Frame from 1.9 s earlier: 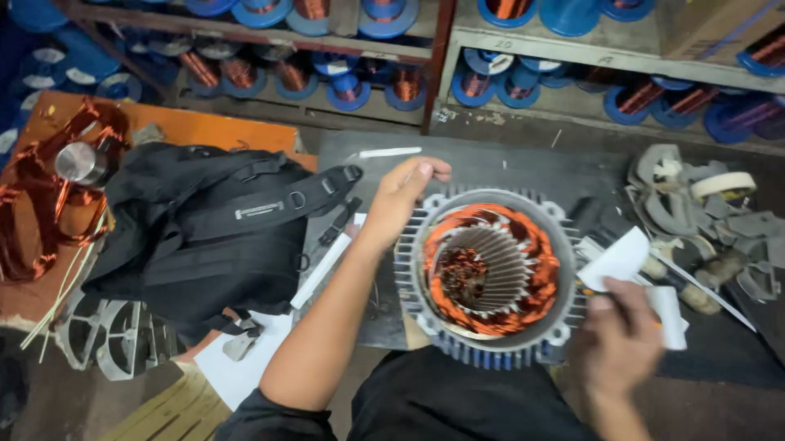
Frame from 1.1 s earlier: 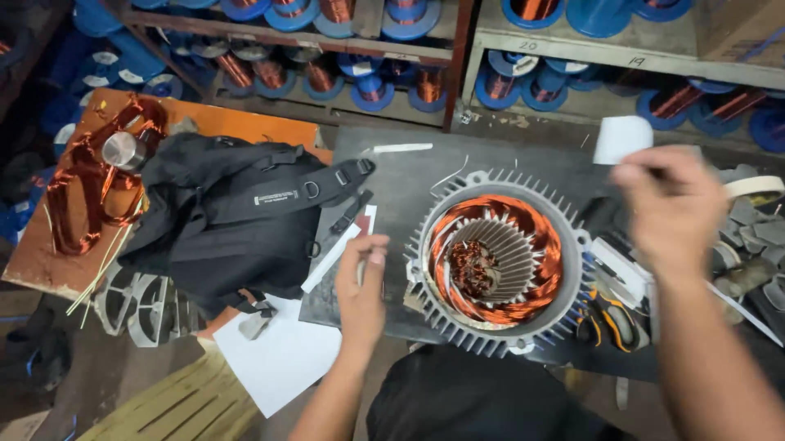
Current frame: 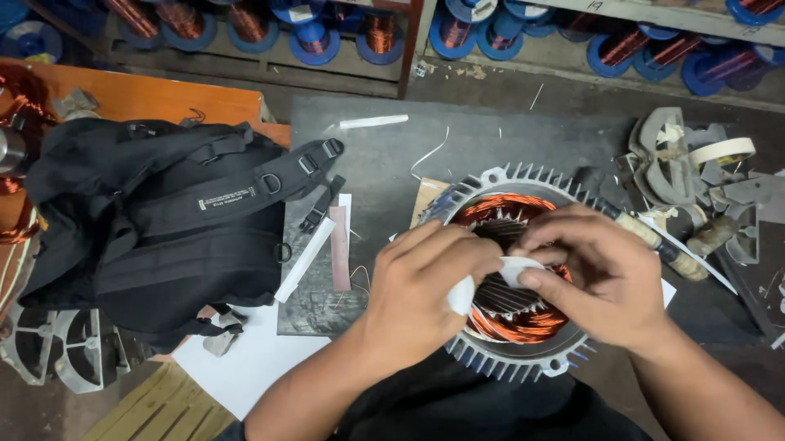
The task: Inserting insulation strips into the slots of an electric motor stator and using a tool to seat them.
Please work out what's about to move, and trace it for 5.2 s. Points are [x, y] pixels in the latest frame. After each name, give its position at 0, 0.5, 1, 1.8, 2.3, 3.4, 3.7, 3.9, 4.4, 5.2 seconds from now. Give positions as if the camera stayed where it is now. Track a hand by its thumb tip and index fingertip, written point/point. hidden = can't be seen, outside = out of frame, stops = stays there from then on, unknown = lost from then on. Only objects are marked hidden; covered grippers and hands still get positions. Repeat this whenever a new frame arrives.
finned motor stator with copper windings: [515, 272] [517, 267] [518, 263] [520, 269] [513, 269] [489, 246] [513, 254] [519, 279] [526, 280] [533, 281]
bunch of white insulation papers: [461, 294] [438, 286] [440, 283] [394, 218] [415, 179] [427, 158] [432, 159] [411, 204] [396, 288] [413, 294]
white insulation paper strip: [520, 269] [526, 233] [517, 234] hidden hidden hidden hidden hidden hidden hidden
left hand: [470, 259]/[493, 264] [448, 246]/[451, 233] [451, 246]/[452, 231] [473, 216]/[486, 216] [483, 208]/[484, 216] [504, 176]/[502, 173] [512, 182]/[507, 188] [496, 222]/[492, 219] [474, 257]/[477, 230] [479, 247]/[468, 222]
right hand: [525, 281]/[531, 239] [542, 232]/[541, 244] [529, 216]/[533, 234] [522, 206]/[542, 217] [530, 206]/[544, 216] unknown

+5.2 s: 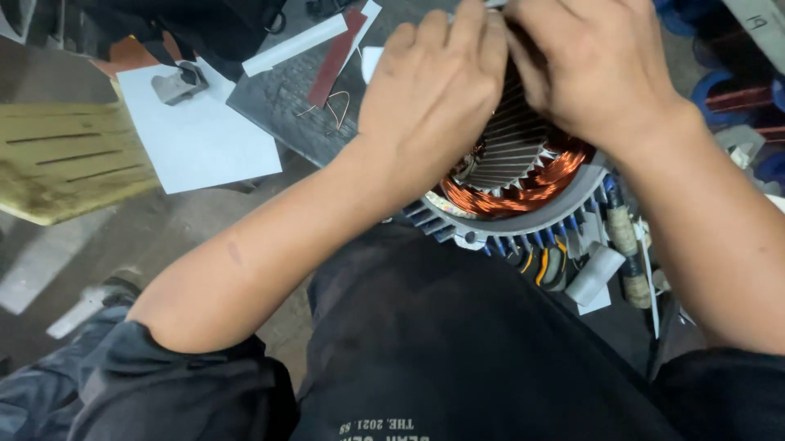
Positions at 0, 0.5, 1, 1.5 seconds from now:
finned motor stator with copper windings: [503, 141] [508, 133] [497, 110] [437, 24]
bunch of white insulation papers: [372, 64] [363, 50] [394, 99] [343, 39]
left hand: [476, 52]/[484, 12] [472, 49]/[483, 28] [421, 70]/[415, 15] [367, 25]/[404, 7]
right hand: [512, 10]/[511, 14] [548, 29]/[542, 36] [509, 14]/[513, 13] [499, 47]/[503, 36]

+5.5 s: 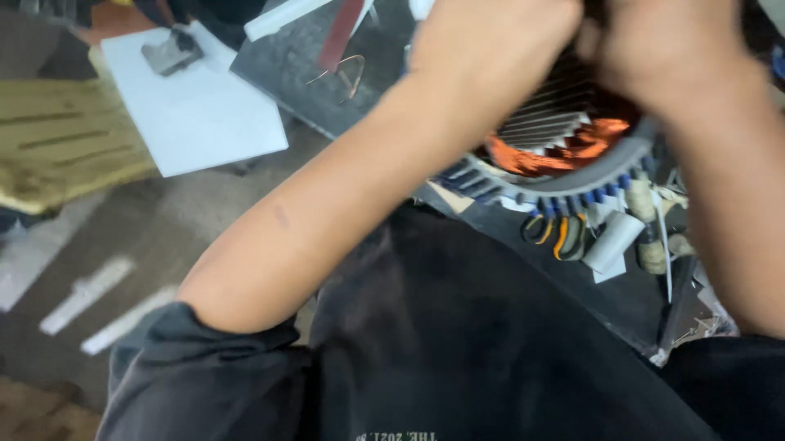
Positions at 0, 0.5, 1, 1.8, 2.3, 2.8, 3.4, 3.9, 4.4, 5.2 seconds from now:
finned motor stator with copper windings: [552, 104] [541, 99] [540, 90] [555, 35] [540, 20] [551, 53] [558, 64] [561, 48] [561, 48] [546, 56]
bunch of white insulation papers: [421, 7] [402, 8] outside outside outside outside [488, 47] [496, 165] [490, 1] outside
white insulation paper strip: hidden hidden hidden hidden hidden hidden hidden hidden [582, 88] [594, 26]
left hand: [536, 22]/[539, 29] [515, 5]/outside [493, 4]/outside outside outside outside outside [526, 138]/[537, 83] outside outside

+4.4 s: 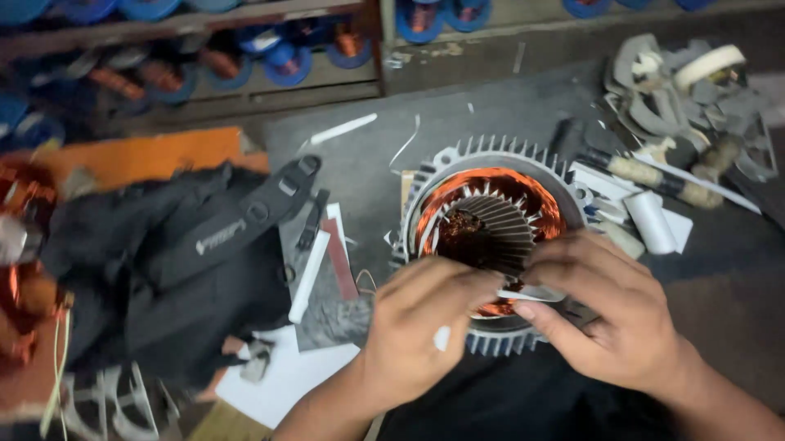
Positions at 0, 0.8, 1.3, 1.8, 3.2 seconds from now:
bunch of white insulation papers: [443, 337] [403, 236] [402, 239] [360, 175] [404, 162]
white insulation paper strip: [530, 294] [497, 201] [472, 192] hidden hidden
left hand: [474, 287]/[493, 283] [426, 201]/[427, 182] [417, 201]/[423, 185] [434, 185]/[443, 175] [481, 176]/[477, 184]
right hand: [521, 301]/[531, 280] [514, 210]/[513, 209] [521, 198]/[501, 207] [516, 172]/[506, 187] [519, 178]/[532, 189]

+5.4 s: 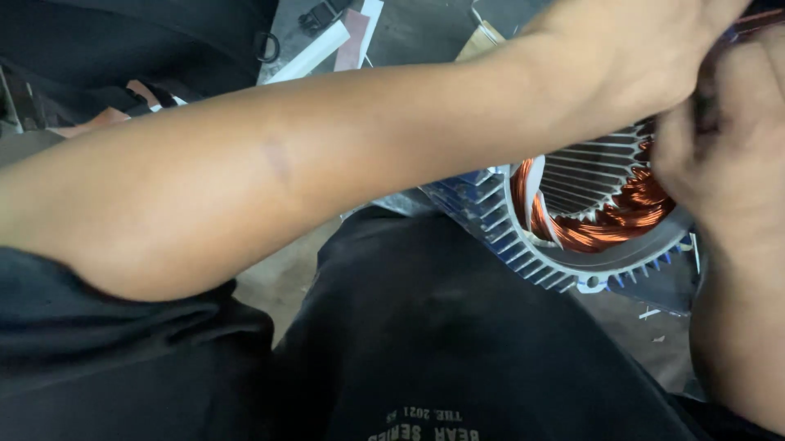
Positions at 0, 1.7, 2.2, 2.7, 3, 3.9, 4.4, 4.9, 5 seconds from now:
finned motor stator with copper windings: [589, 178] [585, 169] [586, 173] [589, 173] [579, 178] [571, 159] [586, 160] [579, 151] [573, 150]
bunch of white insulation papers: hidden outside [508, 9] [509, 22] [510, 28] [499, 9] outside outside outside
left hand: [652, 37]/[684, 13] [615, 29]/[617, 56] unknown
right hand: [688, 66]/[710, 93] [637, 49]/[654, 42] [668, 79]/[663, 85] [682, 58]/[712, 87] [677, 84]/[686, 93] [676, 54]/[667, 72] [683, 56]/[676, 57] [658, 42]/[633, 25] [636, 28]/[628, 30]

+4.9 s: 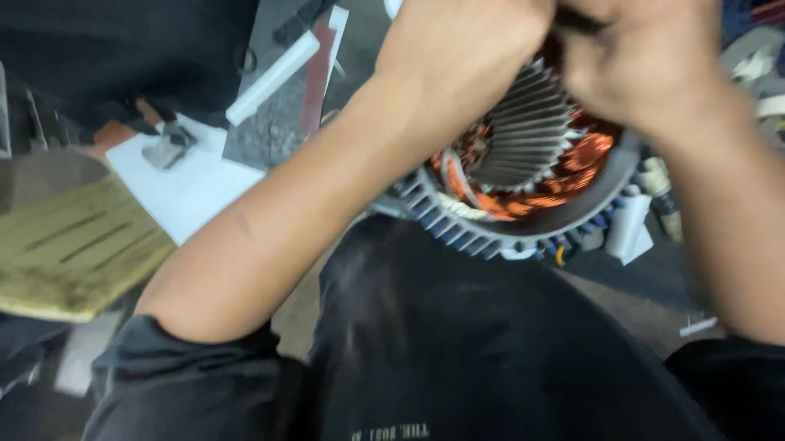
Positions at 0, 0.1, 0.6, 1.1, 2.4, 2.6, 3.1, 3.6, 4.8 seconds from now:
finned motor stator with copper windings: [518, 141] [516, 142] [513, 85] [495, 30] [549, 134] [540, 135] [533, 151] [525, 142] [554, 77]
bunch of white insulation papers: [392, 7] [392, 6] [374, 5] outside [376, 68] [395, 46] [370, 54] [381, 44] outside
left hand: [514, 22]/[512, 27] [521, 28]/[515, 28] outside outside [449, 93]/[539, 21] [471, 69]/[550, 22] [490, 58]/[501, 49] [502, 46]/[491, 49] outside
right hand: [578, 35]/[550, 22] [556, 25]/[547, 27] [573, 12]/[581, 4] [527, 30]/outside [645, 192]/[642, 184] [645, 189]/[648, 176] [553, 30]/[554, 26] [571, 35]/[558, 36] outside

